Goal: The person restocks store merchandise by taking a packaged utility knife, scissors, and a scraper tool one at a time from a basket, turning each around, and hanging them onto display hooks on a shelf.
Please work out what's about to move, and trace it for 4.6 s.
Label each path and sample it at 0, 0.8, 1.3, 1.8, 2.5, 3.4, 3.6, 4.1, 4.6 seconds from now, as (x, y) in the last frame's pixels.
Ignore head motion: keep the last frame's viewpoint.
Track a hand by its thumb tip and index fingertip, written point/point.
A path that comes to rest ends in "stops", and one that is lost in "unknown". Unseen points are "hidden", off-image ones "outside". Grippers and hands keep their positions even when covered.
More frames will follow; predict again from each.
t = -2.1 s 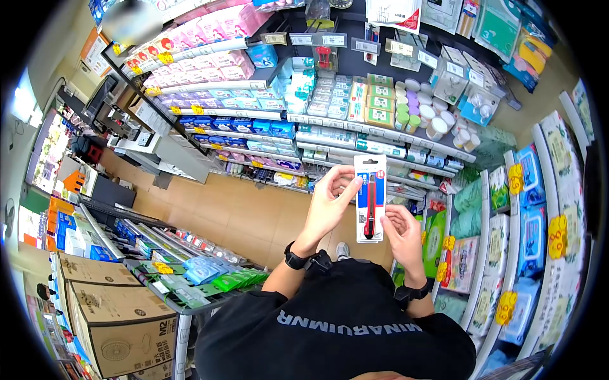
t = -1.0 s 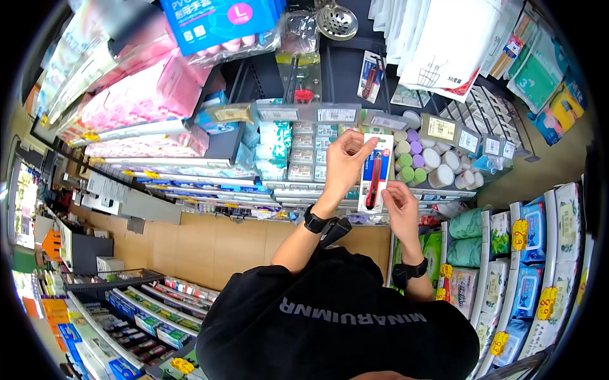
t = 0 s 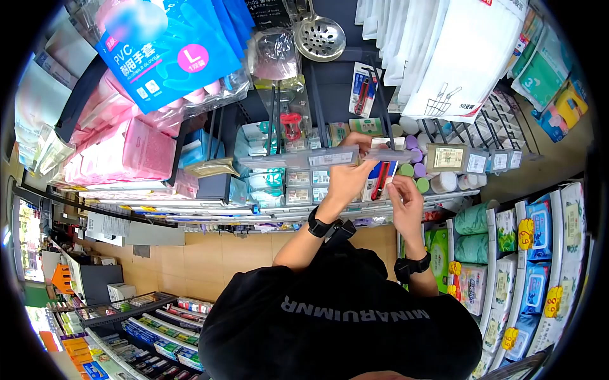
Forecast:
red utility knife in blue-white pack: (382, 173) (373, 128) (364, 108) (361, 94) stops
left hand: (382, 154)/(373, 146) (370, 154)/(350, 126) (365, 173)/(348, 150) (358, 190)/(345, 169) (348, 260)/(339, 241) (389, 351)/(386, 337) (392, 367)/(390, 353) outside outside
right hand: (389, 185)/(389, 180) (378, 152)/(379, 145) (374, 119)/(375, 118) (381, 126)/(382, 117) (412, 263)/(412, 249) (421, 350)/(427, 338) (421, 367)/(427, 357) outside outside

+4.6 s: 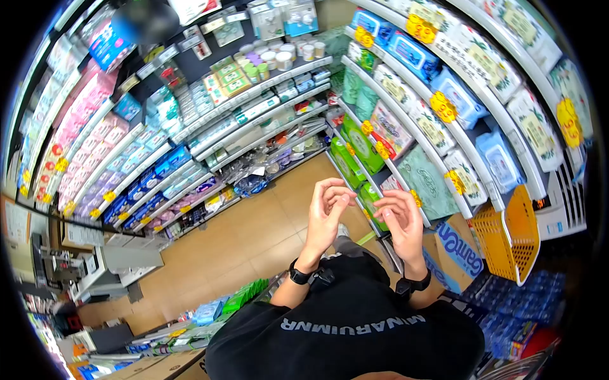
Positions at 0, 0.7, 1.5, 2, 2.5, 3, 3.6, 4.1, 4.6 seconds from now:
red-handled scissors on white card: hidden hidden hidden (506, 207) (499, 203) (510, 210) (540, 250) (535, 251) (530, 254)
left hand: (347, 196)/(342, 181) (479, 237)/(480, 229) (528, 211)/(523, 205) (516, 211)/(506, 204) (500, 203)/(498, 198) (512, 209)/(512, 206) (532, 250)/(540, 245) (527, 274)/(533, 269) (528, 246)/(526, 246)
right hand: (384, 210)/(386, 193) (492, 262)/(497, 252) (528, 269)/(530, 263) (528, 267)/(530, 261) (527, 269)/(529, 263) (524, 267)/(527, 262) (535, 261)/(533, 253) (531, 265)/(532, 259) (530, 268)/(532, 260)

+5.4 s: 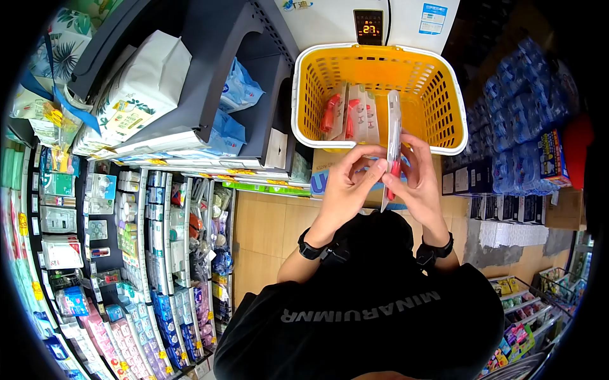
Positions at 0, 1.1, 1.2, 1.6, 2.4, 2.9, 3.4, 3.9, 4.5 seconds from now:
red-handled scissors on white card: (392, 149) (394, 142) (394, 144) (393, 146) (389, 145) (368, 156) (287, 197) (203, 252) (162, 317)
left hand: (385, 165)/(385, 152) (368, 162)/(365, 138) (367, 161)/(365, 138) (367, 163)/(366, 142) (357, 162)/(360, 144) (334, 172)/(341, 160) (266, 221)/(289, 194) (208, 271)/(204, 247) (170, 327)/(168, 323)
right hand: (383, 179)/(402, 136) (423, 159)/(418, 142) (423, 161)/(418, 143) (423, 162)/(417, 144) (417, 163)/(414, 144) (389, 177)/(402, 141) (296, 224)/(304, 169) (215, 265)/(207, 253) (166, 314)/(164, 311)

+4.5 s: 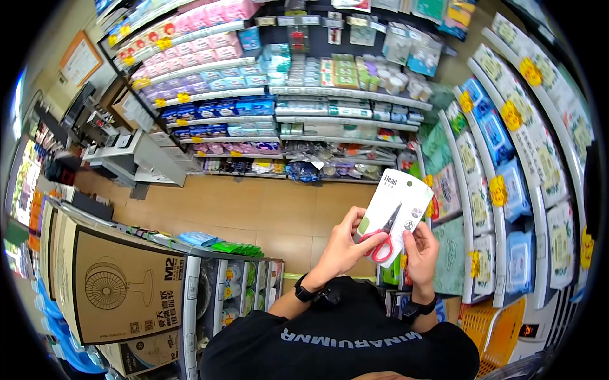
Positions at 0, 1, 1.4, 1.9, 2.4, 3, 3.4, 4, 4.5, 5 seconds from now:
red-handled scissors on white card: (392, 217) (366, 133) (367, 110) (343, 80) (326, 54) (330, 51) (329, 50) (323, 46) stops
left hand: (385, 236)/(374, 219) (362, 114)/(361, 112) (365, 92)/(361, 93) (341, 65)/(340, 67) (325, 40)/(326, 44) (330, 38)/(330, 41) (330, 37)/(330, 41) (322, 36)/(324, 40) stops
right hand: (406, 232)/(403, 223) (381, 141)/(378, 140) (381, 115)/(379, 114) (356, 85)/(355, 85) (337, 60)/(337, 60) (339, 56)/(339, 57) (340, 56)/(340, 58) (344, 47)/(342, 49) (340, 34)/(345, 33) (338, 32)/(341, 34)

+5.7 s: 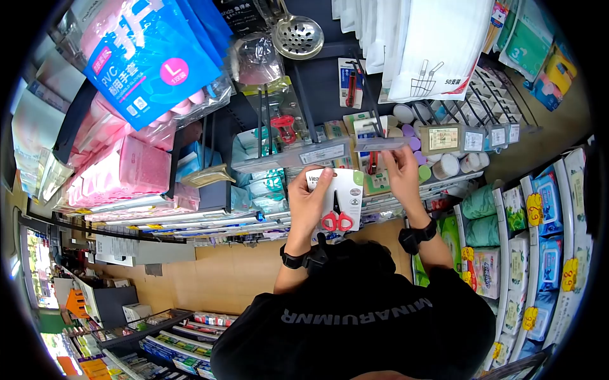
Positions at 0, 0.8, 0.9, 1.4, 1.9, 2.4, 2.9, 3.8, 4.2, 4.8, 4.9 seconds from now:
red utility knife in blue-white pack: (372, 157) (418, 173) (419, 172) (414, 166) (411, 163) (404, 122) (384, 93) (380, 90) stops
red utility knife in blue-white pack: (350, 84) (350, 84) (350, 84) (350, 84) (350, 84) (350, 84) (350, 84) (350, 101) (377, 162) (414, 167) (413, 163)
red-handled scissors on white card: (336, 199) (343, 200) (344, 200) (343, 197) (342, 194) (338, 193) (330, 198) (321, 205) (327, 196) (337, 193) (338, 193)
left hand: (330, 170)/(332, 175) (339, 169)/(340, 179) (340, 170)/(342, 178) (339, 166)/(342, 174) (336, 165)/(341, 171) (331, 165)/(337, 170) (321, 167)/(327, 173) (310, 175)/(314, 183) (315, 169)/(318, 173) (326, 166)/(329, 169) (326, 166)/(330, 170)
right hand: (383, 153)/(385, 150) (432, 172)/(433, 169) (433, 170)/(434, 167) (431, 163)/(433, 159) (427, 163)/(430, 159) (415, 135)/(418, 129) (394, 98)/(395, 96) (362, 105)/(364, 101) (393, 163)/(393, 162) (431, 168)/(428, 169) (429, 166)/(427, 166)

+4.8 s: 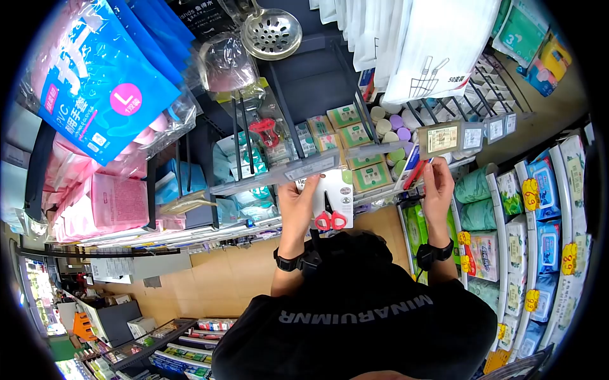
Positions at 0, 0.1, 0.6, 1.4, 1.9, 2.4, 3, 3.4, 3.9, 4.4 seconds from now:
red utility knife in blue-white pack: (411, 171) (410, 167) (406, 162) (378, 104) (375, 104) (375, 104) (375, 104) (375, 104) hidden hidden
red-handled scissors on white card: (328, 200) (329, 200) (330, 199) (339, 201) (360, 202) (370, 176) (371, 172) (366, 160) (348, 119) (338, 97)
left hand: (314, 173)/(317, 175) (314, 173)/(319, 176) (318, 172)/(324, 174) (327, 174)/(329, 172) (356, 175)/(354, 173) (365, 152)/(361, 146) (366, 149)/(358, 138) (365, 141)/(351, 127) (361, 147)/(317, 116) (351, 158)/(319, 135)
right hand: (426, 166)/(423, 166) (425, 162)/(422, 163) (421, 160)/(419, 154) (388, 101)/(386, 94) (394, 118)/(398, 110) (387, 158)/(385, 153) (390, 155)/(388, 141) (384, 144)/(382, 131) (365, 98)/(363, 98) (356, 90)/(357, 85)

